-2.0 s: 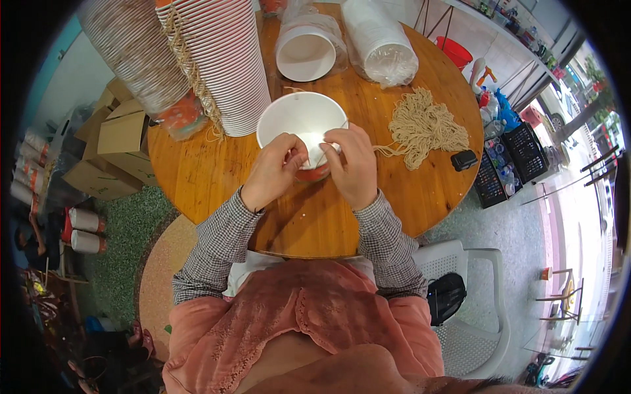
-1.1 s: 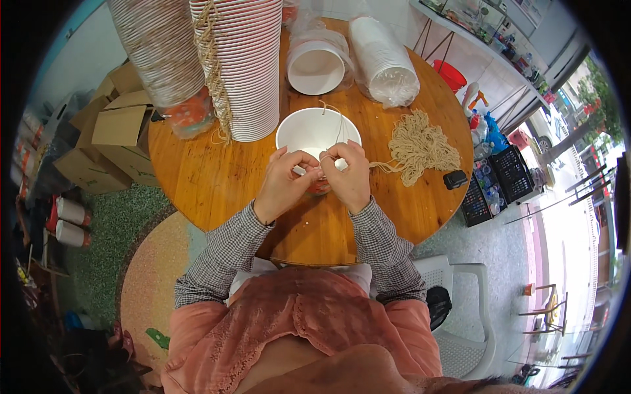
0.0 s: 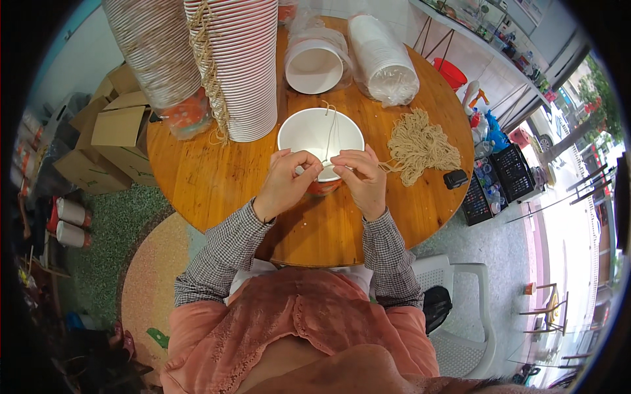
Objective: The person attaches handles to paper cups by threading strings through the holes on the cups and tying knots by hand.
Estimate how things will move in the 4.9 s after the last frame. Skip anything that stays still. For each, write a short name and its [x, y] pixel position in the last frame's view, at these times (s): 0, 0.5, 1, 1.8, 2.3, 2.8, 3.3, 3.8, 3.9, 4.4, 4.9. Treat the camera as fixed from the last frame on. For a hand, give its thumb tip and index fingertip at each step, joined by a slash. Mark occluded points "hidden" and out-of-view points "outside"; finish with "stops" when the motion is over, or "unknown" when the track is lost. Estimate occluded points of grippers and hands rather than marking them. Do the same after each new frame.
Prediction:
tan twine string: [330, 138] [329, 139] [330, 139] [329, 142] [333, 140] [333, 138] [335, 140] [335, 141] [336, 141] [333, 144] [341, 145]
right hand: [337, 168]/[336, 163] [335, 168]/[336, 163] [339, 161]/[342, 164] [332, 172]/[338, 175] [325, 169]/[334, 176] [327, 171]/[326, 166] [324, 175]/[327, 174] [325, 174]/[328, 173] [324, 172]/[326, 171] [326, 173]/[324, 166] [330, 174]/[328, 169]

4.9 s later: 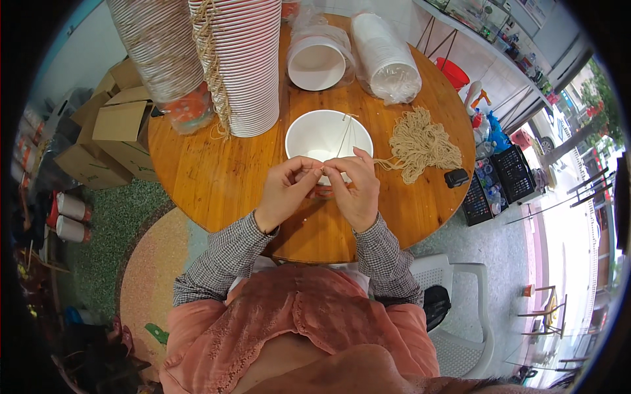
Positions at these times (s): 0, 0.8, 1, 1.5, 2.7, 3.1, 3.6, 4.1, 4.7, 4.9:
orange printed paper cup: [328, 147] [329, 147] [329, 146] [330, 148] [328, 141] [338, 130] outside outside outside outside
tan twine string: [343, 141] [343, 139] [345, 139] [352, 131] [337, 160] [334, 100] [265, 43] outside stops
left hand: [319, 168]/[323, 169] [316, 183]/[317, 181] [315, 174]/[318, 159] [324, 179]/[319, 177] [320, 164]/[317, 161] [293, 99]/[295, 93] outside [300, 132]/[305, 128] [307, 148]/[310, 146] [309, 146]/[310, 143]
right hand: [331, 169]/[329, 165] [337, 159]/[337, 158] [336, 161]/[335, 158] [328, 156]/[328, 142] [407, 146]/[408, 141] [371, 176]/[393, 160] outside unknown

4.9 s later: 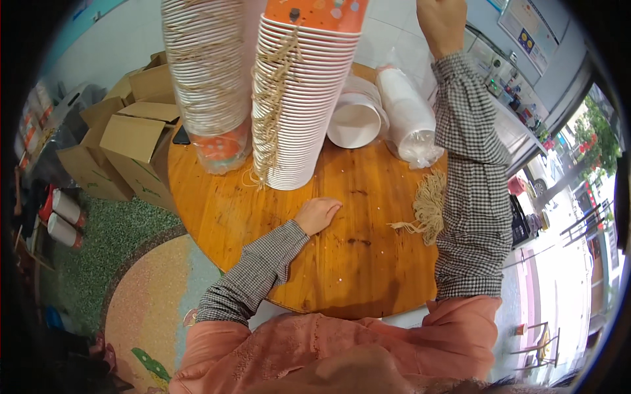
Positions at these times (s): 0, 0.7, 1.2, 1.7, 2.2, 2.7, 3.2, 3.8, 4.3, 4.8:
orange printed paper cup: [353, 125] [346, 125] [338, 124] [351, 140] [357, 156] [349, 206] [356, 182] [366, 165] stops
tan twine string: hidden hidden hidden hidden hidden hidden [402, 220] [397, 218] [392, 219] [385, 219]
left hand: [340, 206]/[340, 203] [333, 212]/[334, 207] [330, 211]/[332, 206] [330, 208]/[331, 203] [327, 203]/[327, 196] [330, 215]/[307, 171] [350, 213]/[356, 199] [377, 218]/[376, 213] [373, 216]/[368, 218] [370, 215]/[367, 215]
right hand: outside [365, 130]/[375, 130] [361, 127]/[368, 131] [376, 145]/[380, 143] [390, 154]/[393, 152] [399, 199]/[394, 198] [398, 217]/[399, 215] [389, 218]/[388, 219] [376, 222]/[376, 221] [375, 219]/[376, 219]

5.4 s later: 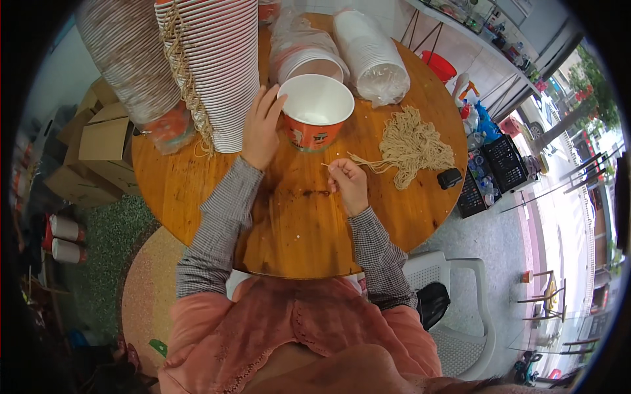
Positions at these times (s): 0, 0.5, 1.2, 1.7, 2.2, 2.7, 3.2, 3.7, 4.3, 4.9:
orange printed paper cup: [315, 109] [302, 138] [302, 143] [301, 146] [297, 141] [303, 144] [293, 142] [270, 149] [301, 156] [295, 154]
tan twine string: [347, 164] [369, 164] [367, 168] [371, 170] [348, 172] [347, 163] [348, 163] [355, 171] [323, 180] [327, 196]
left hand: [275, 116]/[282, 100] [312, 158]/[314, 147] [313, 168]/[319, 152] [321, 174]/[327, 162] [310, 173]/[311, 166] [316, 155]/[312, 154] [318, 160]/[320, 158] [295, 168]/[290, 165] [324, 172]/[323, 176] [328, 174]/[328, 182]
right hand: [333, 164]/[332, 167] [335, 167]/[338, 164] [328, 172]/[332, 168] [329, 175]/[335, 171] [338, 175]/[342, 166] [328, 163]/[327, 157] [328, 156]/[325, 154] [314, 168]/[316, 158] [336, 166]/[335, 158] [331, 189]/[337, 170]

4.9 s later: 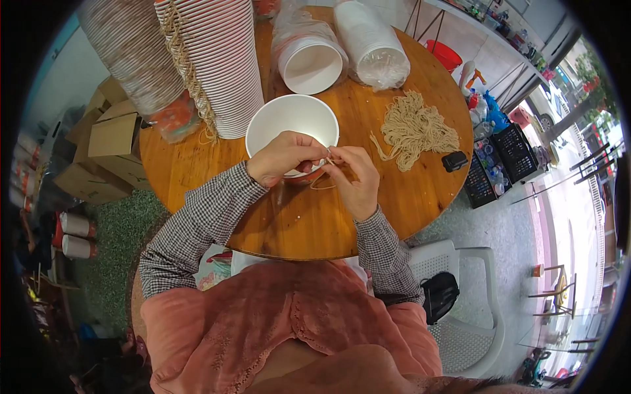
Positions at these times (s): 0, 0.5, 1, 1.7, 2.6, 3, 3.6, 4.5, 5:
left hand: [325, 152]/[324, 160] [324, 156]/[323, 157] [317, 153]/[317, 152] [323, 159]/[328, 155] [319, 159]/[320, 157] [318, 163]/[319, 157] [321, 171]/[320, 168] [320, 162]/[317, 158] [318, 164]/[320, 159]
right hand: [328, 167]/[333, 148] [340, 151]/[343, 148] [333, 159]/[338, 161] [331, 158]/[339, 163] [342, 150]/[337, 151] [327, 159]/[323, 162] [332, 154]/[330, 156] [328, 166]/[327, 164] [330, 166]/[328, 164]

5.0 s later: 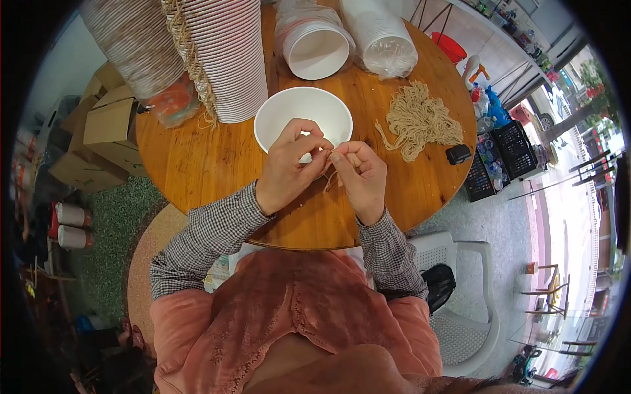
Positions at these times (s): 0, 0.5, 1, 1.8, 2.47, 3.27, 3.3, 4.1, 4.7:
orange printed paper cup: [303, 128] [284, 134] [283, 137] [286, 137] [291, 137] [297, 135] [298, 135] [295, 128] [297, 128]
left hand: [325, 152]/[327, 146] [324, 145]/[330, 150] [327, 142]/[330, 151] [331, 145]/[335, 154] [336, 153]/[339, 154] [328, 162]/[331, 157] [328, 162]/[331, 157] [322, 162]/[323, 163] [330, 176]/[335, 165]
right hand: [337, 154]/[335, 152] [339, 147]/[334, 150] [335, 151]/[332, 151] [345, 152]/[342, 141] [347, 150]/[345, 151] [347, 165]/[345, 165] [347, 165]/[345, 165] [350, 168]/[350, 171] [346, 169]/[347, 165]

